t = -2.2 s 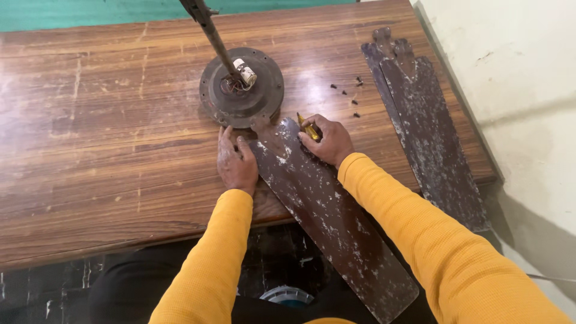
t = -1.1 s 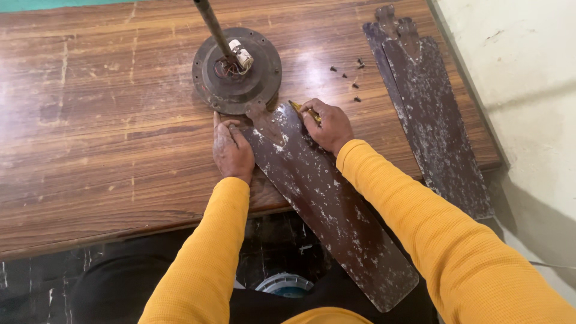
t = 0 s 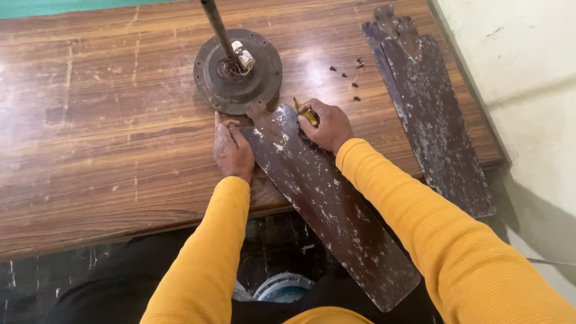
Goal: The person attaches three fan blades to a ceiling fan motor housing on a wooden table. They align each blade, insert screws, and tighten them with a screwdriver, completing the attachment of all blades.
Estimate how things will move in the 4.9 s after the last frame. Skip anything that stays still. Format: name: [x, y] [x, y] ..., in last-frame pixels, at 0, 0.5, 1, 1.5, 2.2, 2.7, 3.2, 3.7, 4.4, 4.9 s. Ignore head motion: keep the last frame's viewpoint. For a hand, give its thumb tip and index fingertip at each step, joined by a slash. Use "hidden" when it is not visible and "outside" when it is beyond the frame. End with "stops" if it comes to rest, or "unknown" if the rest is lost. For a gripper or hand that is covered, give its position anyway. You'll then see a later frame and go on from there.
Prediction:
worn brown fan blade: [329, 207] [330, 208] [330, 208] [333, 211] [330, 217] [325, 211] [321, 198] [317, 189] stops
left hand: [233, 126]/[237, 125] [232, 125]/[237, 124] [234, 123]/[237, 122] [233, 123]/[237, 122] [235, 123]/[228, 115] [243, 110]/[248, 113] [245, 101]/[249, 105] [239, 100]/[247, 100] [238, 104]/[239, 102] [241, 100]/[242, 98]

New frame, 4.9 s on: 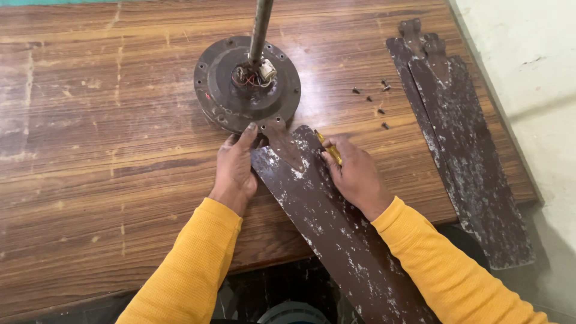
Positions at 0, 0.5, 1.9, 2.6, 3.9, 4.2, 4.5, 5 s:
small yellow screwdriver: [330, 148] [327, 137] [326, 136] [325, 142] [323, 137] stops
left hand: [254, 125]/[253, 120] [249, 124]/[253, 122] [258, 122]/[263, 123] [268, 129]/[268, 124] [255, 122]/[262, 124] [255, 124]/[261, 124] [255, 123]/[262, 124] [261, 123]/[264, 121]
right hand: [324, 153]/[328, 144] [324, 154]/[321, 145] [324, 151]/[325, 142] [323, 155]/[325, 143] [326, 155]/[324, 143] [325, 157]/[317, 135] stops

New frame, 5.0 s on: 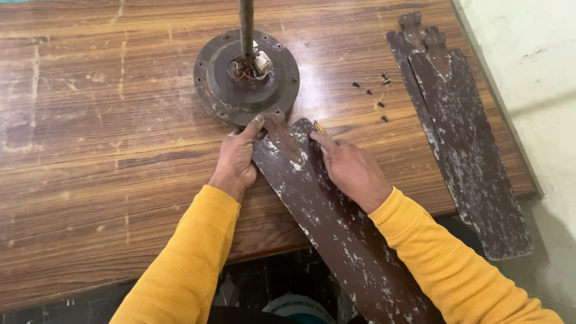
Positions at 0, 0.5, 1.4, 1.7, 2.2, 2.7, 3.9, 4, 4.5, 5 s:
worn brown fan blade: [343, 225] [344, 226] [345, 224] [346, 224] [352, 226] [355, 229] [351, 231] [350, 231] [353, 229] [354, 227]
small yellow screwdriver: [320, 130] [321, 127] [340, 129] [346, 134] [346, 134] [346, 134] [346, 134] [346, 134] [346, 134] hidden
small black screw: [384, 119] [384, 119] [384, 118] [383, 118] [347, 105] [277, 110] hidden hidden [279, 110] [279, 110]
small black screw: [356, 85] [356, 85] [356, 85] [356, 85] [356, 85] [356, 85] [356, 85] [356, 85] [323, 87] [288, 89]
right hand: [326, 151]/[315, 129] [327, 151]/[321, 131] [350, 139]/[362, 132] [381, 120]/[382, 114] [349, 106]/[344, 108] [283, 110]/[279, 102] [265, 103]/[286, 107] [264, 105]/[290, 111] [347, 80]/[347, 76] [293, 91]/[288, 90]

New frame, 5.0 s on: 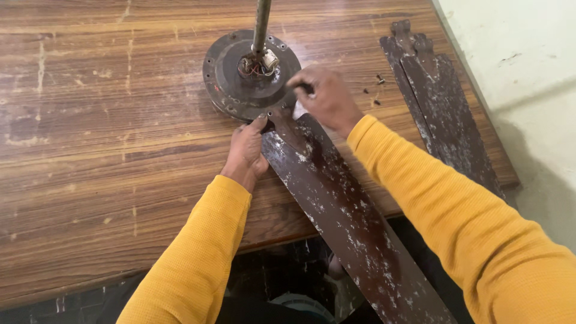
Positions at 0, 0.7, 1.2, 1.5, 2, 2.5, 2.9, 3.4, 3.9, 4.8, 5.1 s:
small yellow screwdriver: hidden hidden hidden hidden hidden hidden [338, 120] [314, 97] [291, 94] [287, 93] [285, 93]
small black screw: [292, 87] [270, 111] stops
right hand: [296, 89]/[291, 88] [275, 114]/[271, 108] [269, 112]/[271, 109] [265, 111]/[273, 106] [286, 91]/[286, 85] [280, 99]/[293, 101] [342, 125]/[349, 120] [323, 101]/[324, 94] [298, 93]/[297, 82] [286, 92]/[301, 79] [288, 86]/[301, 69]

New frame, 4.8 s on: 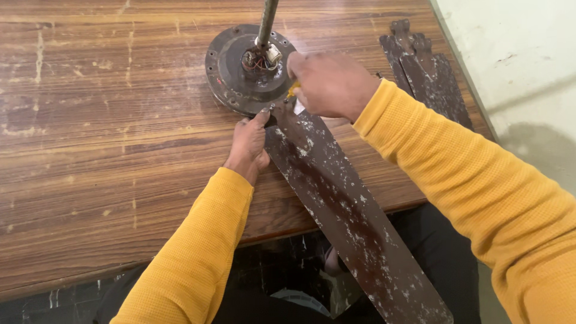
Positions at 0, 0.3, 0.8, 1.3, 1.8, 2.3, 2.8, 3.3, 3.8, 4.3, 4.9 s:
small yellow screwdriver: [294, 89] [292, 89] [291, 92] [291, 92] [296, 87] [283, 93] [282, 95] [277, 97] stops
right hand: [291, 89]/[305, 78] [292, 83]/[305, 68] [289, 81]/[312, 76] [300, 84]/[307, 76] [294, 89]/[304, 74] [287, 94]/[285, 83] [285, 96]/[283, 83] [284, 91]/[290, 81] [277, 90]/[295, 80] [272, 89]/[302, 86] [271, 89]/[303, 91]

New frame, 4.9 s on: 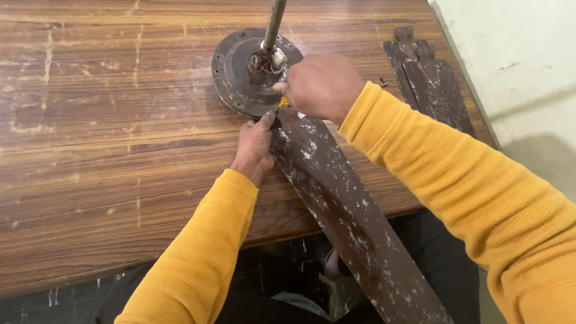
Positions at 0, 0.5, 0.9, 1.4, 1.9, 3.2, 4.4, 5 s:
small yellow screwdriver: [284, 102] [285, 96] [285, 102] [288, 95] [281, 103] [293, 89] [296, 98] [298, 92]
right hand: [278, 91]/[309, 94] [288, 100]/[298, 80] [280, 95]/[310, 91] [284, 102]/[299, 79] [279, 95]/[304, 86] [292, 90]/[303, 91] [291, 92]/[321, 93] [298, 90]/[308, 78]

